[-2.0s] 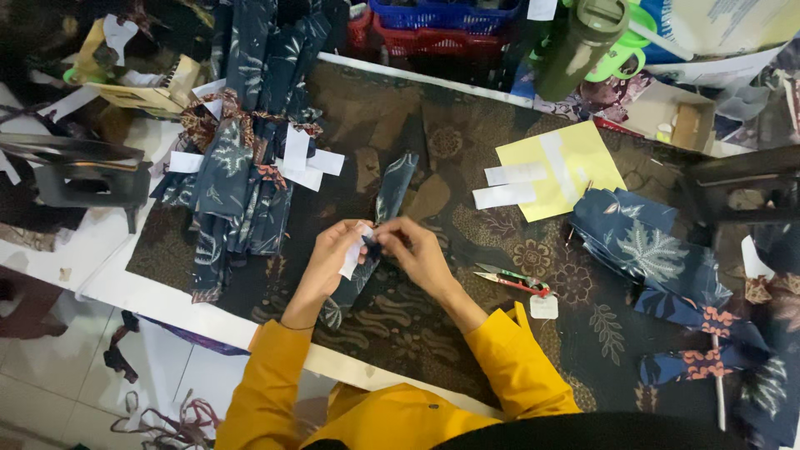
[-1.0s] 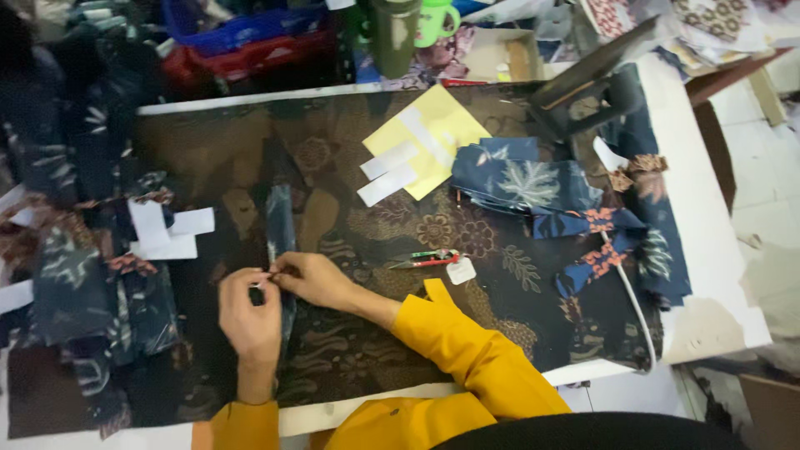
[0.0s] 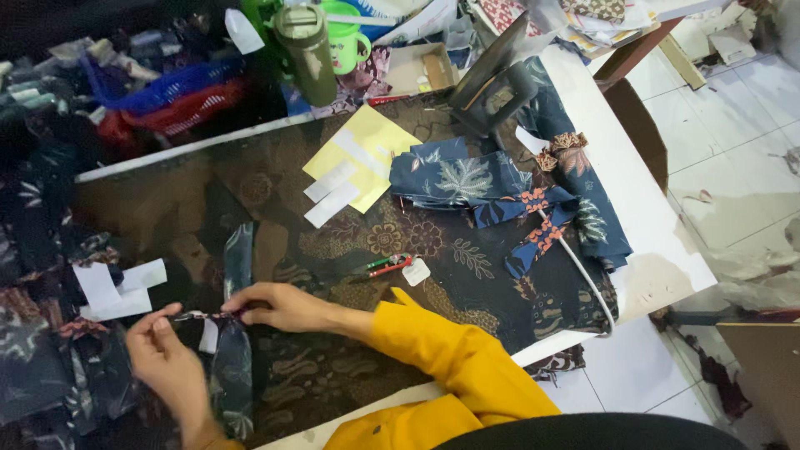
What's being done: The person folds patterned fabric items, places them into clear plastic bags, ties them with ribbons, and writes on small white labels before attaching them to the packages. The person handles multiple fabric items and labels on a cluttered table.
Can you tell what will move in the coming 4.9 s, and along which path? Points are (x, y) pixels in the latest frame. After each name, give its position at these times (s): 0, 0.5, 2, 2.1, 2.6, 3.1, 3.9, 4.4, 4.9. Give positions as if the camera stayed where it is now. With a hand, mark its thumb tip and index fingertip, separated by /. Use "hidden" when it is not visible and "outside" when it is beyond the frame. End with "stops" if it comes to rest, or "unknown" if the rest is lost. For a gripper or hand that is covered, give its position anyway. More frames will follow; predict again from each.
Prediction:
small tied navy fabric bundle: (234, 328) (211, 285) stops
navy leaf-print fabric stack: (456, 177) (447, 173) (420, 244) (418, 246) (417, 252) (436, 236) (398, 301) (388, 294) (393, 291)
left hand: (166, 314)/(156, 313) (295, 249)/(284, 214) (351, 251)/(348, 232) (362, 252)/(358, 241) (367, 240)/(360, 230) (405, 208)/(399, 189) (306, 311)/(313, 310) (318, 301)/(314, 276) (335, 321)/(334, 311)
right hand: (241, 321)/(225, 308) (476, 182)/(465, 139) (452, 223)/(456, 190) (428, 235)/(417, 188) (401, 228)/(403, 214) (424, 203)/(424, 191) (445, 319)/(437, 294) (424, 252)/(405, 241) (411, 265)/(396, 254)

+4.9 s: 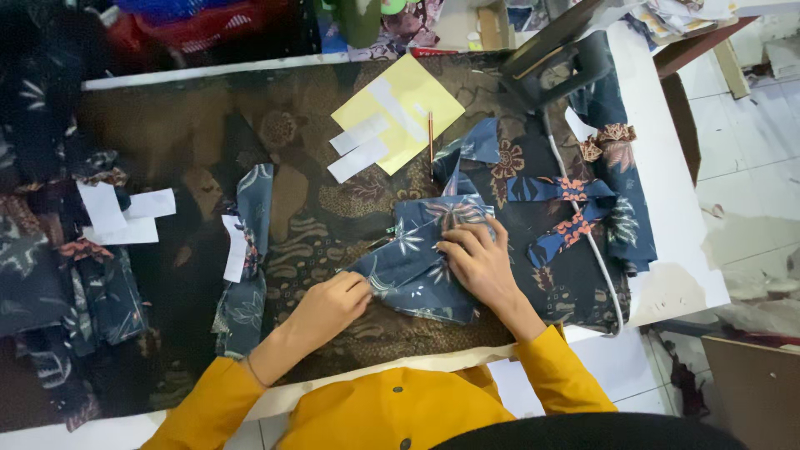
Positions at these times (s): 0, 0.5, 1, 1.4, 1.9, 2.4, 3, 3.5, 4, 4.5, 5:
navy leaf-print fabric stack: (419, 273) (409, 289) (431, 291) (419, 284) (419, 284) (419, 284) (419, 284) (419, 284) (419, 284) (419, 284) (404, 291)
navy leaf-print fabric piece: (469, 153) (469, 153) (522, 99) (464, 187) (413, 172) (374, 173) (385, 178) (392, 160) (399, 189) (398, 191) (397, 267)
navy leaf-print fabric piece: (438, 211) (438, 211) (438, 211) (438, 211) (438, 211) (460, 208) (399, 158) hidden hidden hidden hidden
left hand: (365, 301)/(366, 291) (355, 312)/(374, 295) (382, 299)/(388, 277) (443, 196)/(453, 134) (384, 191)/(367, 156) (463, 232)/(473, 183) (342, 187)/(329, 169) (341, 182)/(330, 160) (337, 217)/(329, 211) (341, 209)/(341, 193) (335, 285)/(338, 254)
right hand: (451, 256)/(439, 243) (466, 302)/(456, 282) (528, 97)/(533, 83) (454, 178)/(447, 142) (473, 191)/(483, 172) (489, 217)/(492, 204) (450, 141)/(459, 128) (459, 140)/(464, 128) (479, 198)/(478, 188) (459, 191)/(462, 171) (466, 284)/(467, 258)

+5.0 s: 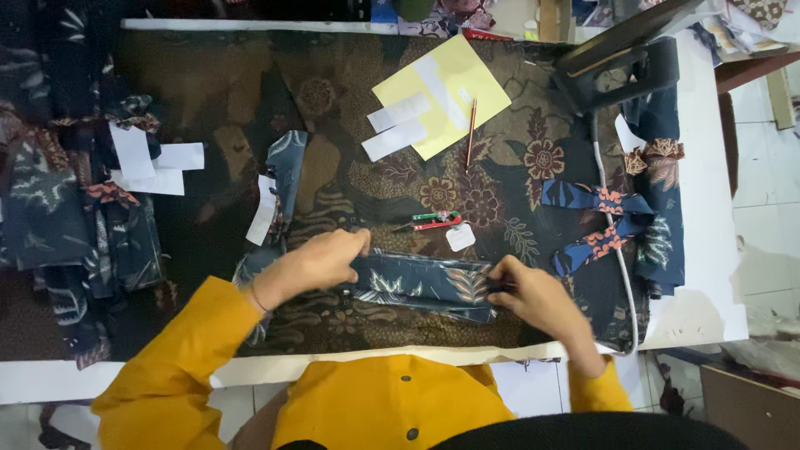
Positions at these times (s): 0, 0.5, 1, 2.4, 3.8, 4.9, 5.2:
navy leaf-print fabric stack: (422, 292) (419, 284) (387, 269) (435, 260) stops
red and green thread snips with tag: (434, 221) (434, 221) (434, 221) (434, 221) (434, 221) (492, 248) (504, 253)
blue and orange fabric strip: (605, 219) (605, 219) (605, 219) (556, 223) (596, 173) (526, 163) (517, 154)
left hand: (358, 280)/(365, 249) (368, 270)/(372, 251) (374, 185)/(381, 158) (525, 211)/(534, 189) (624, 125)/(617, 107) (482, 178)/(492, 185) (466, 210)/(480, 208)
right hand: (491, 298)/(495, 272) (461, 298)/(473, 281) (391, 312)/(404, 285) (553, 208)/(557, 203) outside (446, 240)/(447, 219) (511, 267)/(512, 250)

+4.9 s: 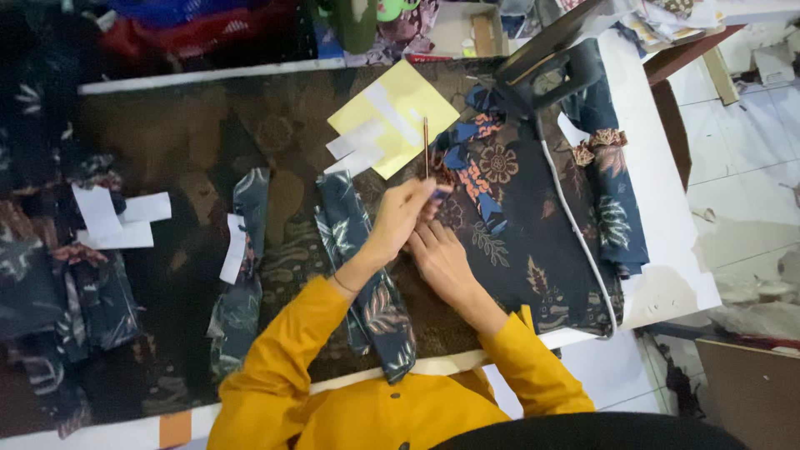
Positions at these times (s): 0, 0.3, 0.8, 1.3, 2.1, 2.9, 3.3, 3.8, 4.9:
red and green thread snips with tag: (456, 250) (466, 253) (472, 285) (484, 291) (486, 284) (504, 240) (536, 232) stops
blue and orange fabric strip: (469, 169) (463, 163) (466, 167) (473, 179) (471, 182) (466, 156) (472, 135) stops
thin blue and orange fabric tie: hidden hidden hidden hidden hidden hidden (282, 89) (560, 1) (469, 141)
white paper label: (355, 162) (355, 162) (355, 162) (355, 162) (355, 162) (355, 162) (355, 162) hidden (403, 147)
left hand: (433, 188)/(444, 192) (427, 219)/(439, 216) (456, 254)/(461, 245) (476, 261)/(470, 241) (475, 259)/(462, 245) (467, 226)/(464, 223) (149, 55)/(160, 59) outside (398, 157)/(402, 139)
right hand: (412, 249)/(409, 229) (475, 265)/(475, 250) (482, 282)/(467, 278) (492, 287)/(482, 282) (492, 275)/(484, 280) (522, 222)/(529, 241) (788, 263)/(771, 263) (628, 185)/(612, 203) (472, 143)/(469, 134)

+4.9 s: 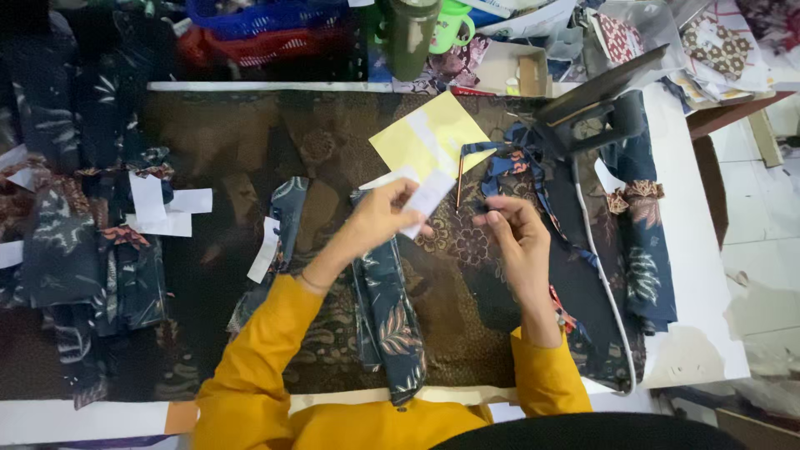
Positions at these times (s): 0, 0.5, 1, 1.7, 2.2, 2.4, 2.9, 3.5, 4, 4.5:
thin blue and orange fabric tie: (490, 210) (470, 251) (438, 268) (529, 312) (440, 301) (439, 297) (428, 268) (424, 279) (486, 293) (475, 306)
white paper label: (426, 201) (429, 270) (415, 301) (410, 271) (413, 285) (412, 282) (404, 276) (399, 302) (388, 312) (383, 312)
left hand: (420, 215)/(426, 197) (424, 287)/(430, 271) (426, 280)/(426, 281) (419, 264)/(414, 262) (415, 281)/(414, 272) (414, 278)/(414, 271) (412, 265)/(414, 262) (414, 272)/(414, 281) (413, 297)/(415, 284) (399, 308)/(388, 296)
right hand: (493, 213)/(492, 204) (470, 248)/(473, 243) (442, 262)/(443, 258) (430, 269)/(426, 261) (426, 285)/(423, 285) (427, 283)/(424, 280) (425, 272)/(430, 263) (427, 280)/(429, 275) (423, 282)/(420, 278) (411, 304)/(409, 299)

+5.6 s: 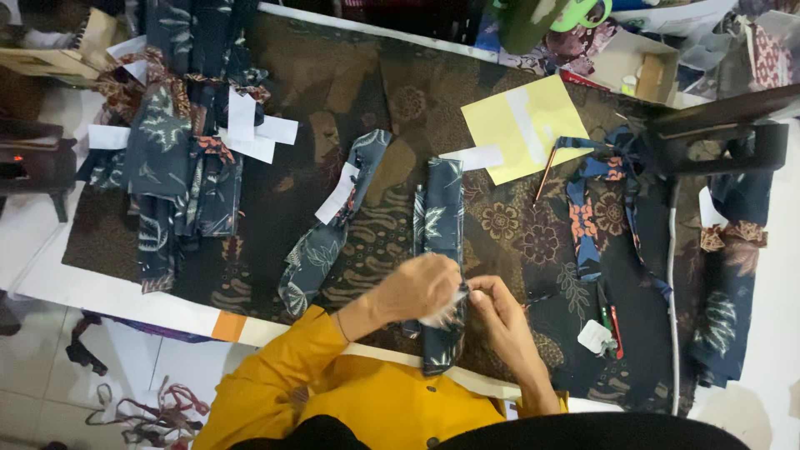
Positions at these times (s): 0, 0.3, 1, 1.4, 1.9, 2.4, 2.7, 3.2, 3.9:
small tied navy fabric bundle: (332, 219) (332, 219) (332, 219) (332, 219) (332, 219) (332, 219) (341, 215) (422, 216) (452, 266)
white paper label: (336, 194) (336, 194) (336, 194) (336, 194) (336, 194) (336, 194) (341, 193) (435, 202) (479, 254)
navy leaf-print fabric stack: (441, 254) (441, 254) (440, 278) (440, 280) (500, 294) (443, 273) stops
thin blue and orange fabric tie: (465, 290) (464, 287) (509, 300) (509, 300) (475, 261) (403, 242) (397, 235) (470, 288) (500, 293)
white paper label: (444, 310) (512, 299) (481, 271) (481, 271) (467, 277) (393, 253) (393, 253) (396, 248) (400, 239)
left hand: (452, 289)/(452, 277) (447, 279)/(441, 269) (430, 252)/(419, 240) (437, 264)/(437, 212) (468, 256)/(468, 251) (390, 249)/(374, 219) (339, 232)/(314, 201) (390, 248)/(394, 224) (425, 255)/(424, 247)
right hand: (477, 295)/(469, 293) (514, 315)/(503, 306) (443, 290)/(455, 263) (424, 314)/(460, 278) (476, 317)/(501, 283) (444, 313)/(465, 276) (467, 295)/(474, 285) (477, 297)/(482, 290) (492, 294)/(502, 295)

